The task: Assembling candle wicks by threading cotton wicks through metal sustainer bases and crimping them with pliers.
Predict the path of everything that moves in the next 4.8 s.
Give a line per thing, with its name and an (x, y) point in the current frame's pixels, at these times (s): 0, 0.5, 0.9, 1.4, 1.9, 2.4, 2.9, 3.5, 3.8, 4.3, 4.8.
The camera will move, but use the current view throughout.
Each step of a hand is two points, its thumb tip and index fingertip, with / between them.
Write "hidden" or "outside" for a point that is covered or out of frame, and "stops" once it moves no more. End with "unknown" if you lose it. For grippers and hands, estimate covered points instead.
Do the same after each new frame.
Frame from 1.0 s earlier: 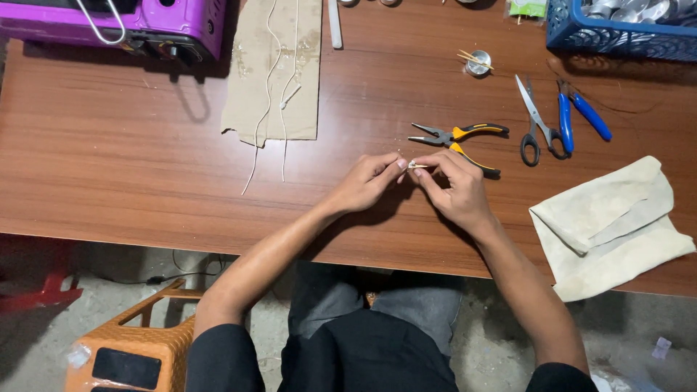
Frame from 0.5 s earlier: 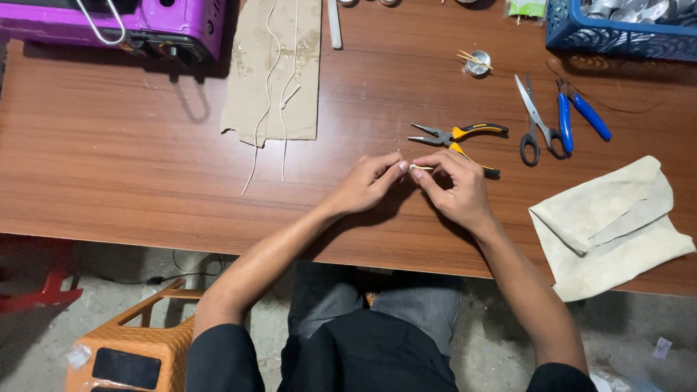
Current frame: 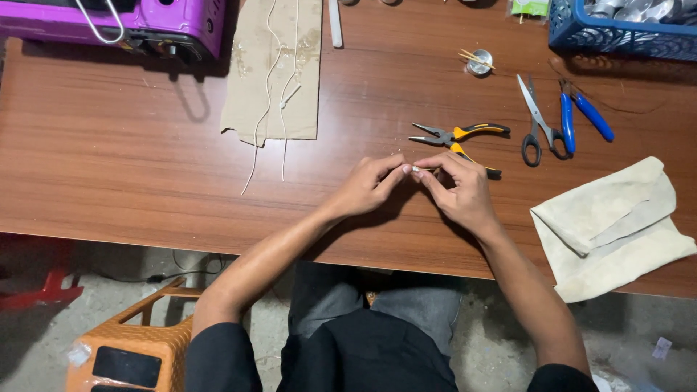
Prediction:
yellow and black needle-nose pliers: (456, 139) (456, 143) (456, 140) (466, 138) (435, 166) (433, 167) (446, 159) (459, 157) (459, 156) (454, 158) (452, 159)
short wick with metal sustainer base: (417, 169) (416, 164) (407, 154) (400, 148) (410, 168) (408, 175) (409, 162) (403, 157) stops
left hand: (407, 169)/(400, 181) (403, 164)/(397, 176) (394, 154)/(394, 168) (387, 151)/(384, 161) (401, 169)/(395, 179) (403, 180)/(397, 184) (397, 168)/(395, 175) (390, 164)/(391, 168) stops
right hand: (417, 170)/(415, 165) (452, 161)/(469, 132) (459, 155)/(470, 143) (469, 152)/(482, 154) (415, 175)/(439, 178) (415, 174)/(443, 184) (422, 170)/(451, 173) (454, 168)/(480, 169) (455, 166)/(482, 171) (447, 166)/(473, 168) (450, 167)/(472, 168)

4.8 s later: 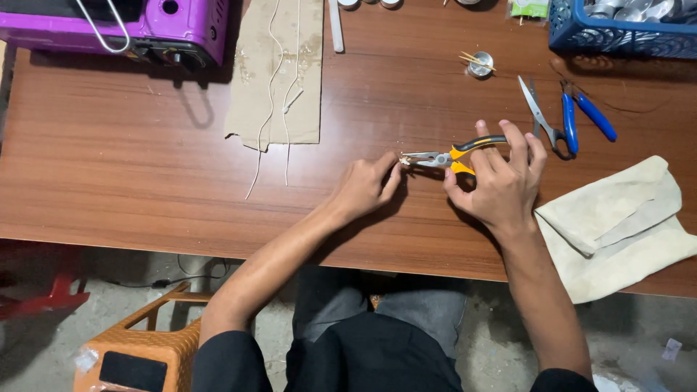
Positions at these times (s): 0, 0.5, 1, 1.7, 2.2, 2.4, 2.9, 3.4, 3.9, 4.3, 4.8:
right hand: (453, 168)/(474, 169) (451, 168)/(472, 167) (452, 168)/(476, 175) (445, 169)/(466, 146) (432, 169)/(466, 148) (434, 170)/(465, 150) (435, 170)/(463, 150) (436, 168)/(458, 150) (439, 168)/(464, 155) (446, 162)/(470, 164) (442, 167)/(466, 167)

